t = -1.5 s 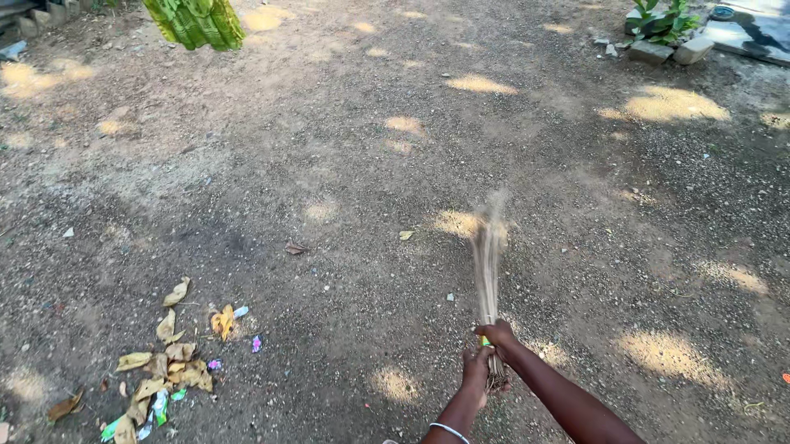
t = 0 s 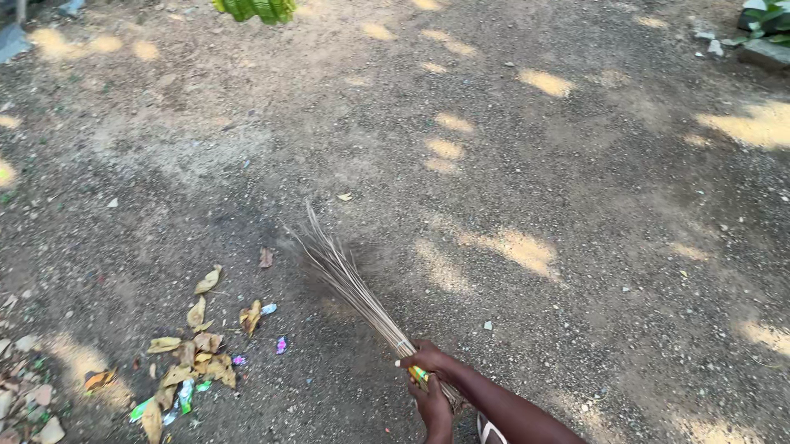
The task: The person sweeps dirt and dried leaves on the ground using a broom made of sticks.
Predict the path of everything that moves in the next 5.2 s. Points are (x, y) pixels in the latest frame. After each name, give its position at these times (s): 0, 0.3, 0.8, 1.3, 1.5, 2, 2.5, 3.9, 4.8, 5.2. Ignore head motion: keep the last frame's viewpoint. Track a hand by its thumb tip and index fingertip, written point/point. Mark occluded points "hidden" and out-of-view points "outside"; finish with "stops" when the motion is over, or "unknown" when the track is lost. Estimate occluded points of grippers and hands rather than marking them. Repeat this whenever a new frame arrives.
stick broom: (375, 314) (454, 253) (500, 286) (386, 287) (436, 258) (493, 273) (399, 276) (481, 255) (423, 268) (540, 260)
left hand: (432, 368)/(407, 369) (491, 334)/(469, 327) (493, 343)/(501, 348) (457, 338)/(452, 335) (486, 329)/(474, 324) (500, 324)/(501, 328) (456, 323)/(434, 331) (505, 316)/(487, 313) (493, 314)/(484, 316) (553, 314)/(546, 315)
right hand: (398, 365)/(401, 352) (462, 311)/(469, 297) (479, 325)/(491, 323) (421, 343)/(427, 317) (459, 318)/(463, 302) (479, 306)/(485, 305) (425, 322)/(424, 312) (481, 300)/(487, 292) (449, 319)/(451, 308) (521, 292)/(527, 292)

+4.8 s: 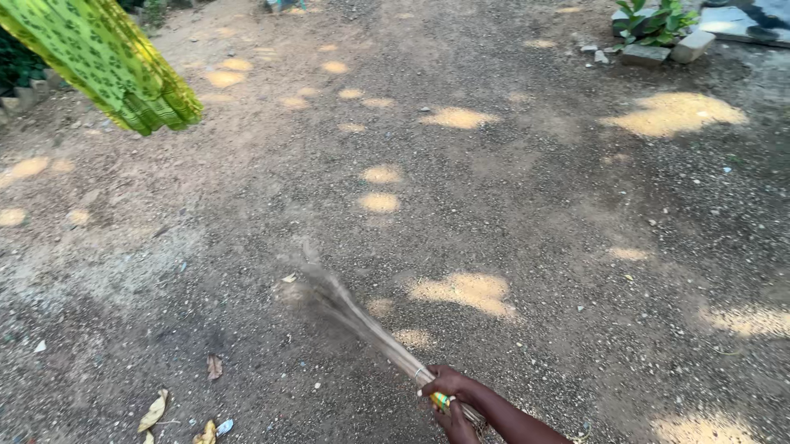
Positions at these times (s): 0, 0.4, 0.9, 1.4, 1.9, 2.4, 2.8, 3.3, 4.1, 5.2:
stick broom: (383, 343) (497, 308) (410, 313) (413, 300) (445, 301) (298, 338) (401, 255) (428, 282) (488, 231) (424, 175)
left hand: (462, 379)/(455, 381) (520, 364)/(516, 365) (433, 360)/(428, 361) (450, 358)/(434, 354) (446, 346)/(450, 348) (373, 373)/(356, 385) (426, 330)/(413, 327) (428, 321)/(428, 330) (487, 285)/(473, 290) (457, 227)/(439, 228)
right hand: (419, 395)/(421, 378) (485, 346)/(492, 343) (405, 355)/(410, 349) (423, 349)/(431, 341) (434, 332)/(442, 335) (335, 377)/(339, 351) (403, 309)/(415, 294) (412, 317)/(419, 314) (472, 273)/(483, 266) (442, 220)/(445, 212)

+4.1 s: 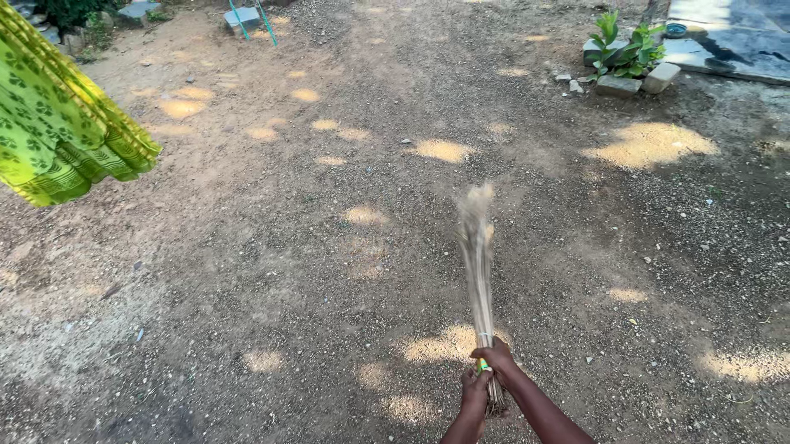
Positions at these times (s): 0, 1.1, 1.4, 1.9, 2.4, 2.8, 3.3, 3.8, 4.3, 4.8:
stick broom: (483, 302) (411, 242) (456, 248) (352, 324) (399, 246) (409, 246) (264, 293) (351, 205) (450, 200) (327, 234)
left hand: (487, 369)/(470, 369) (452, 305)/(430, 301) (461, 284)/(439, 288) (411, 354)/(392, 364) (440, 311)/(415, 310) (411, 283)/(412, 288) (302, 307)/(290, 323) (371, 237)/(364, 241) (441, 225)/(437, 229) (364, 244)/(355, 259)
right hand: (470, 354)/(480, 341) (433, 293)/(435, 280) (447, 284)/(443, 282) (394, 363)/(383, 344) (423, 304)/(426, 283) (396, 278)/(400, 275) (288, 319)/(289, 313) (356, 235)/(358, 235) (431, 221)/(433, 222) (348, 255)/(345, 253)

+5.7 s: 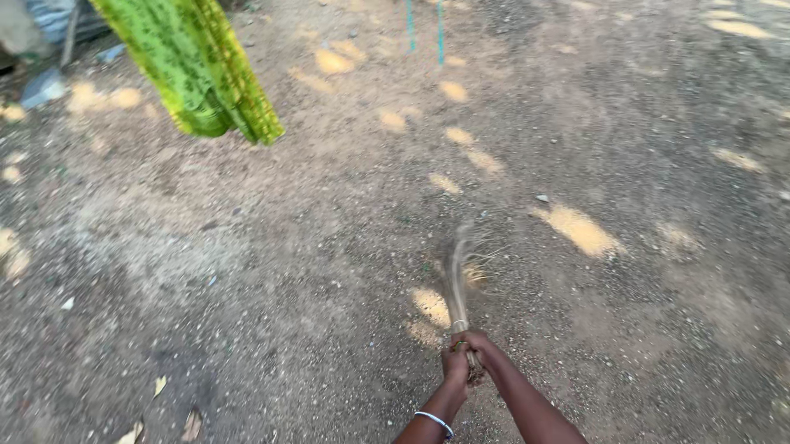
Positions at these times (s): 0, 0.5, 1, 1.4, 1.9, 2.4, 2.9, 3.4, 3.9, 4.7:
stick broom: (458, 303) (366, 317) (426, 305) (296, 349) (266, 304) (312, 300) (218, 293) (253, 303) (134, 391) outside
left hand: (462, 341)/(465, 344) (424, 365)/(406, 371) (432, 346)/(430, 346) (320, 378)/(320, 383) (305, 358)/(296, 359) (315, 328)/(320, 329) (287, 316)/(276, 327) (266, 327)/(275, 327) (212, 384)/(207, 399) outside
right hand: (445, 338)/(446, 336) (403, 368)/(398, 339) (414, 341)/(419, 337) (300, 385)/(304, 372) (288, 355)/(294, 336) (304, 326)/(305, 328) (265, 325)/(262, 307) (255, 335)/(259, 335) (185, 402)/(176, 390) outside

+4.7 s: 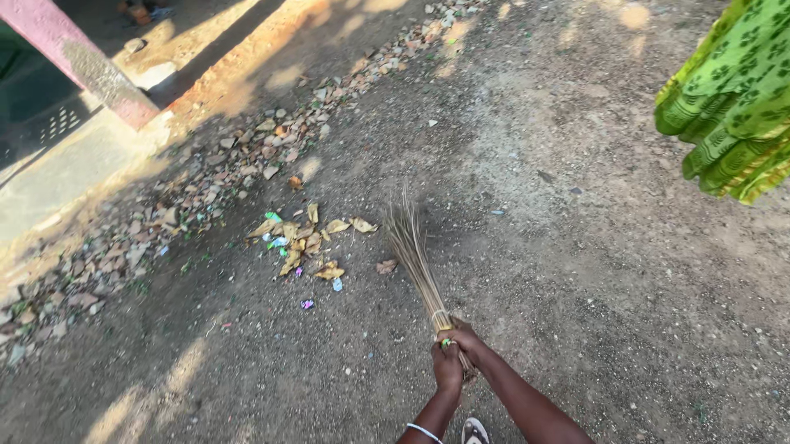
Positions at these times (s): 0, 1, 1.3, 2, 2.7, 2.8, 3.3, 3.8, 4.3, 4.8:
stick broom: (428, 290) (352, 303) (366, 344) (272, 376) outside outside (364, 296) (266, 427) (334, 301) (251, 359)
left hand: (453, 346)/(443, 343) (381, 365)/(376, 355) (376, 373)/(382, 374) (323, 404)/(297, 418) outside (358, 431)/outside (390, 337)/(363, 338) (333, 415)/(314, 443) (371, 328)/(349, 329) (311, 414)/(282, 422)
right hand: (433, 333)/(432, 317) (363, 355)/(366, 336) (355, 377)/(356, 382) (305, 414)/(304, 411) outside outside (369, 333)/(368, 328) (311, 443)/(310, 440) (342, 325)/(345, 333) (282, 413)/(284, 399)

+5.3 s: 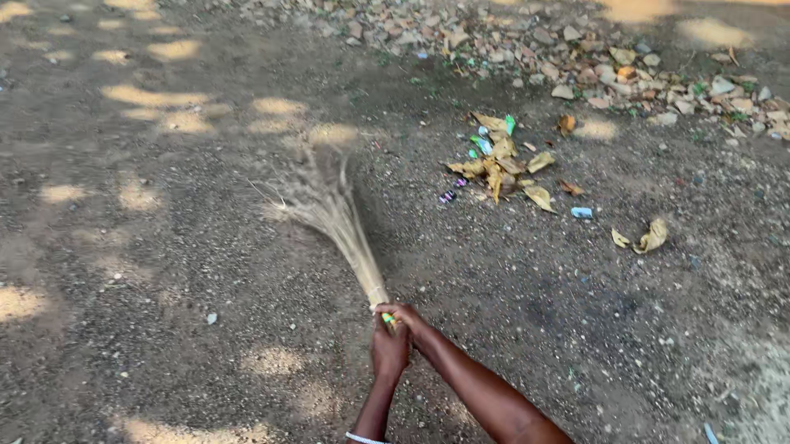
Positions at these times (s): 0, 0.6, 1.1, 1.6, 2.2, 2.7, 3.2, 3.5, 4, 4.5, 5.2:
stick broom: (360, 259) (557, 240) (415, 213) (567, 226) (336, 171) (411, 198) (390, 158) (428, 143) (503, 152) (461, 165) (471, 156)
pile of dried leaves and wrappers: (500, 164) (637, 188) (671, 176) (672, 177) (632, 149) (632, 149) (632, 149) (632, 149) (669, 166) (668, 156) (668, 156)
left hand: (403, 319)/(375, 306) (488, 311)/(489, 280) (413, 285)/(394, 262) (490, 290)/(490, 267) (353, 252)/(333, 237) (398, 266)/(387, 239) (380, 226)/(366, 207) (431, 187)/(422, 180) (451, 217)/(446, 189) (447, 218)/(436, 198) (470, 205)/(457, 190)
right hand: (372, 305)/(371, 310) (500, 277)/(507, 275) (399, 254)/(400, 253) (504, 259)/(508, 260) (339, 227)/(340, 225) (396, 236)/(394, 237) (377, 195)/(378, 194) (426, 167)/(418, 171) (458, 188)/(458, 186) (446, 198)/(438, 200) (466, 195)/(459, 193)

